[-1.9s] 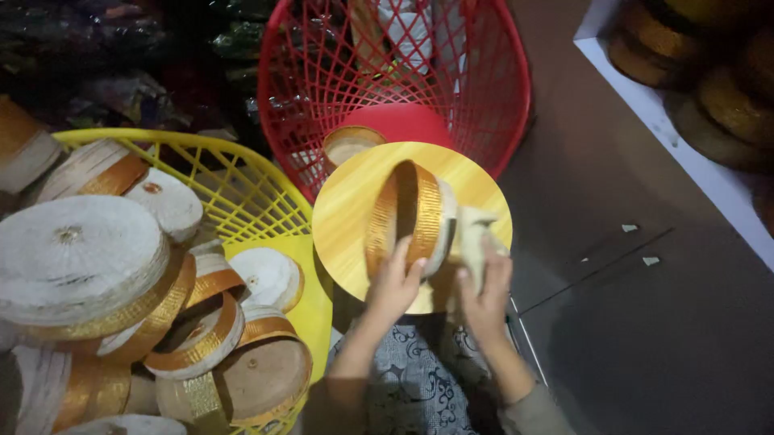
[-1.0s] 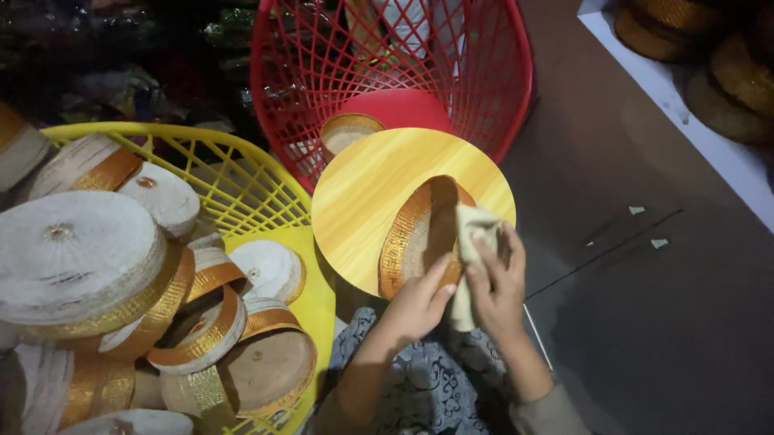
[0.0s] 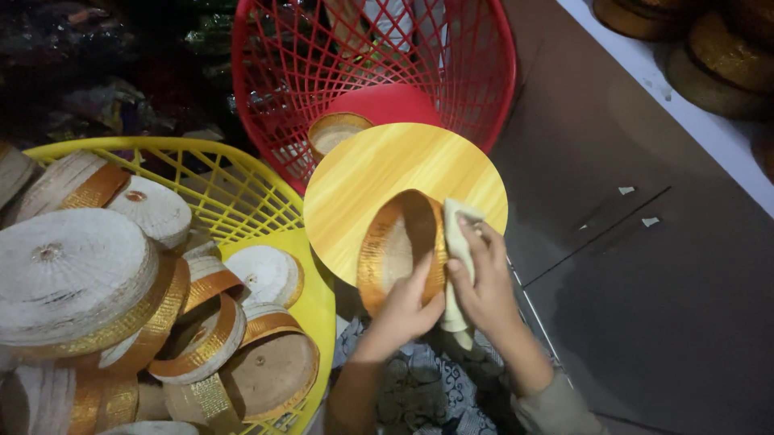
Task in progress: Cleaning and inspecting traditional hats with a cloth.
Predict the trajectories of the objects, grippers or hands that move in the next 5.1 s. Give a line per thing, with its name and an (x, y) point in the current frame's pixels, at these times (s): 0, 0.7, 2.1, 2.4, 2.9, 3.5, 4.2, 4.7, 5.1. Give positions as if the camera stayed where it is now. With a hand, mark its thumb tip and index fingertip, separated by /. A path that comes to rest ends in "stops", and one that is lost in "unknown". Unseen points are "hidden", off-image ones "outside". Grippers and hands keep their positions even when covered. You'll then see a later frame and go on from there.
white woven hat with gold band: (406, 249) (410, 253) (426, 244) (429, 235) (417, 239) (400, 247) (395, 253) (408, 250) (419, 265)
pale yellow cloth: (460, 242) (468, 239) (452, 238) (431, 268) (436, 266) (448, 268) (442, 276) (460, 258) (479, 245)
left hand: (442, 295)/(435, 245) (449, 303)/(444, 258) (423, 298)/(418, 263) (429, 291)/(430, 266) (429, 293)/(429, 262) (435, 304)/(432, 290) (430, 304)/(426, 290) (449, 301)/(439, 274) (428, 309)/(433, 279)
right hand: (451, 262)/(463, 224) (465, 255)/(468, 225) (454, 270)/(451, 242) (447, 305)/(439, 282) (446, 300)/(441, 272) (454, 298)/(452, 272) (449, 312)/(444, 285) (465, 289)/(465, 270) (482, 277)/(482, 250)

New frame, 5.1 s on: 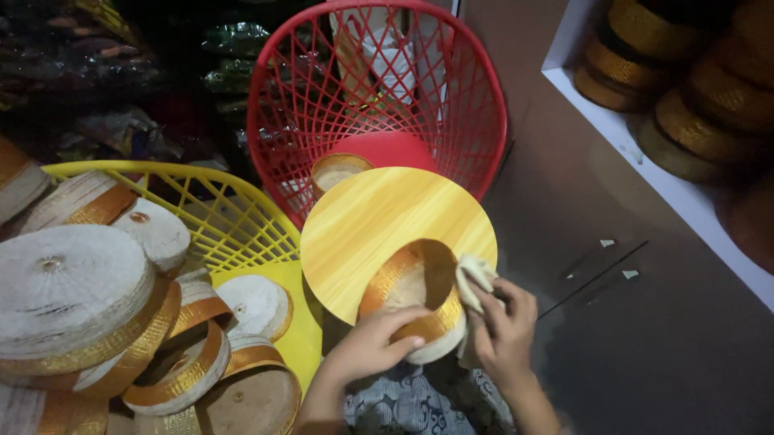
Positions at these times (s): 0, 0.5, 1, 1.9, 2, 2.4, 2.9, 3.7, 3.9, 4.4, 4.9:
white woven hat with gold band: (415, 297) (429, 271) (438, 263) (406, 274) (403, 270) (412, 281) (430, 276) (429, 291) (419, 284) (418, 276) (419, 285)
pale yellow cloth: (473, 282) (448, 287) (428, 291) (455, 275) (431, 300) (457, 275) (443, 304) (473, 279) (445, 295) (451, 283) (451, 282)
left hand: (421, 342)/(427, 312) (430, 316)/(430, 283) (421, 312)/(427, 276) (410, 337)/(415, 306) (420, 331)/(417, 293) (421, 340)/(424, 309) (426, 336)/(428, 297) (412, 342)/(410, 303) (391, 317)/(382, 284) (391, 308)/(359, 276) (394, 313)/(353, 287)
right hand: (474, 313)/(475, 286) (455, 321)/(455, 299) (442, 328)/(437, 305) (461, 309)/(457, 283) (445, 334)/(435, 309) (466, 308)/(463, 289) (453, 342)/(448, 317) (475, 310)/(473, 287) (449, 326)/(443, 298) (456, 311)/(453, 294) (455, 313)/(454, 295)

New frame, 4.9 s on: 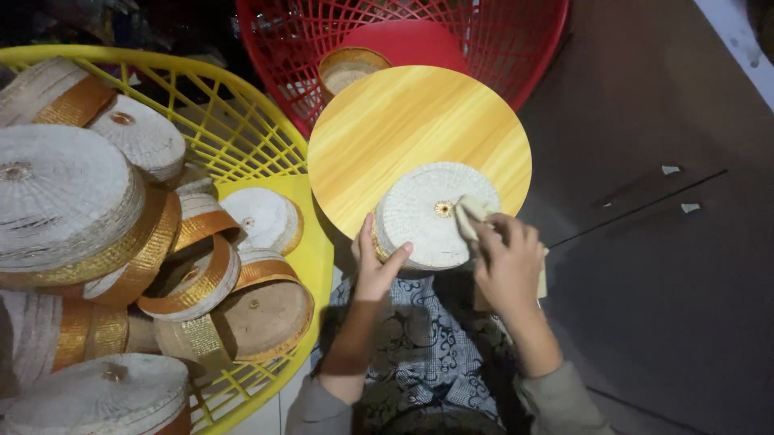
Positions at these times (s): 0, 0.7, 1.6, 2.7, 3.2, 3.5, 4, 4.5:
white woven hat with gold band: (437, 216) (432, 212) (432, 212) (435, 208) (431, 205) (425, 197) (412, 191) (416, 191)
pale yellow cloth: (473, 215) (469, 217) (463, 224) (487, 212) (466, 222) (471, 220) (496, 209) (472, 212)
left hand: (408, 245)/(365, 215) (441, 261)/(418, 215) (442, 270)/(417, 213) (442, 266)/(419, 205) (435, 261)/(433, 214) (402, 255)/(432, 214) (424, 254)/(419, 209) (442, 269)/(438, 223)
right hand: (475, 248)/(476, 229) (477, 251)/(472, 224) (470, 259)/(467, 237) (489, 244)/(488, 218) (474, 257)/(465, 225) (473, 255)/(471, 228) (496, 241)/(494, 214) (478, 247)/(474, 222)

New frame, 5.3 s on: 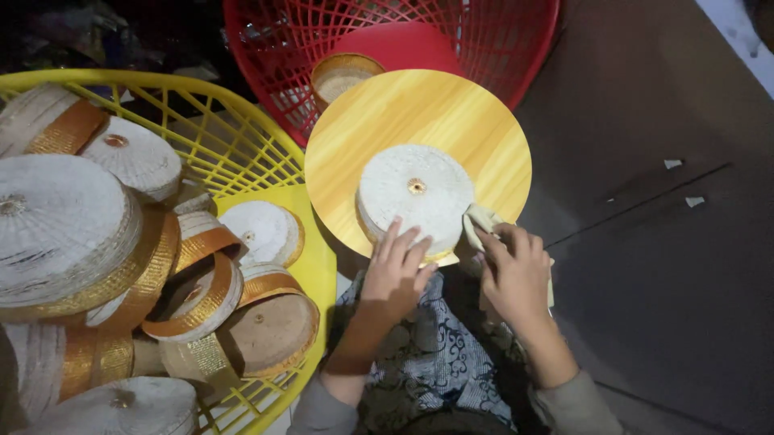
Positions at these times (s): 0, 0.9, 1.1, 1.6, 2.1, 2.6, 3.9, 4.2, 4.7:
white woven hat with gold band: (415, 198) (423, 196) (425, 194) (418, 188) (429, 185) (420, 197) (406, 187) (419, 196) (429, 189)
pale yellow cloth: (479, 225) (458, 222) (468, 218) (453, 222) (447, 221) (467, 219) (452, 229) (473, 222) (462, 226)
left hand: (434, 267)/(427, 240) (450, 282)/(440, 267) (452, 283)/(441, 272) (445, 277)/(436, 266) (440, 273)/(445, 260) (441, 265)/(442, 228) (434, 272)/(429, 231) (431, 278)/(430, 243) (440, 276)/(442, 238)
right hand: (484, 262)/(479, 231) (466, 257)/(463, 233) (475, 253)/(470, 224) (462, 257)/(457, 234) (456, 257)/(448, 230) (473, 252)/(470, 226) (460, 264)/(453, 237) (481, 259)/(476, 232) (470, 262)/(464, 233)

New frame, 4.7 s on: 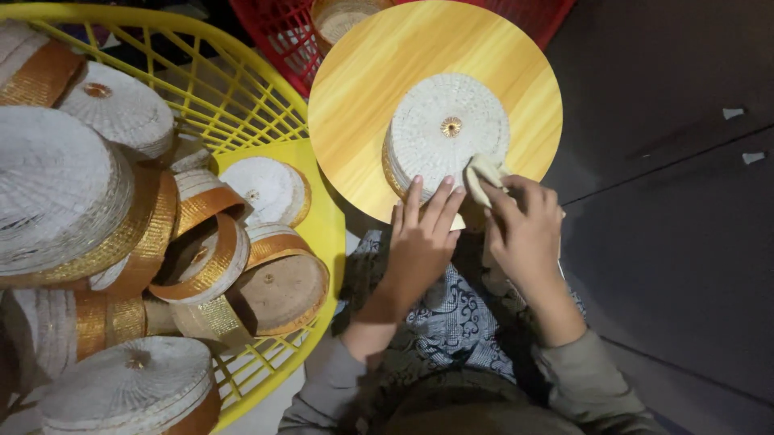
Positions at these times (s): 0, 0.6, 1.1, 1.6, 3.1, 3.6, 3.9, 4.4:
white woven hat with gold band: (446, 137) (457, 146) (464, 154) (466, 151) (450, 151) stops
pale yellow cloth: (483, 178) (490, 181) (487, 186) (511, 171) (511, 169) (514, 172) (478, 184) (496, 175)
left hand: (456, 232)/(459, 191) (450, 226)/(444, 185) (443, 236)/(453, 196) (473, 240)/(465, 192) (460, 234)/(462, 196) (454, 225)/(454, 197) (465, 235)/(460, 195) (461, 235)/(464, 192)
right hand: (489, 216)/(484, 185) (494, 222)/(488, 187) (496, 228)/(488, 196) (516, 209)/(510, 182) (514, 205)/(512, 178) (520, 212)/(515, 181) (487, 226)/(478, 193) (508, 216)/(501, 186)

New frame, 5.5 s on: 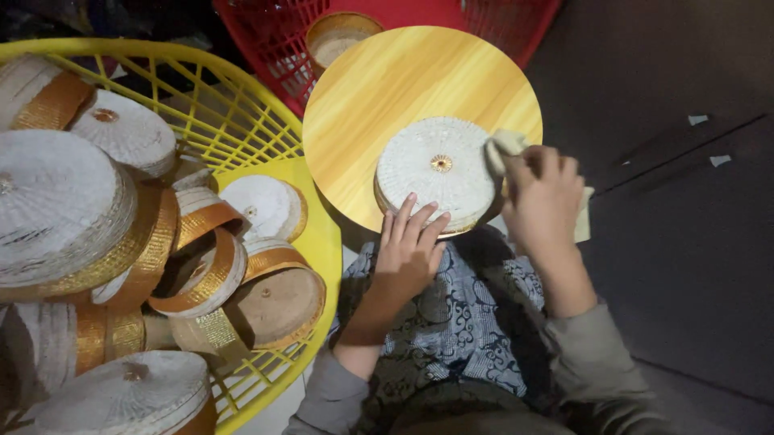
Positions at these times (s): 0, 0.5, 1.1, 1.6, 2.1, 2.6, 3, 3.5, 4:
pale yellow cloth: (504, 150) (493, 162) (474, 173) (481, 179) (487, 178) (487, 190) (478, 205) (480, 228) (483, 232)
left hand: (443, 247)/(446, 216) (442, 249)/(446, 217) (446, 250)/(451, 216) (433, 235)/(448, 201) (427, 237)/(449, 205) (430, 239)/(450, 214) (429, 236)/(451, 216) (431, 231)/(453, 210) (430, 240)/(457, 219)
right hand: (515, 192)/(508, 161) (497, 196)/(493, 174) (484, 208)/(475, 185) (495, 215)/(485, 190) (501, 217)/(489, 186) (501, 229)/(490, 199) (487, 247)/(475, 215) (486, 258)/(482, 232) (491, 259)/(484, 238)

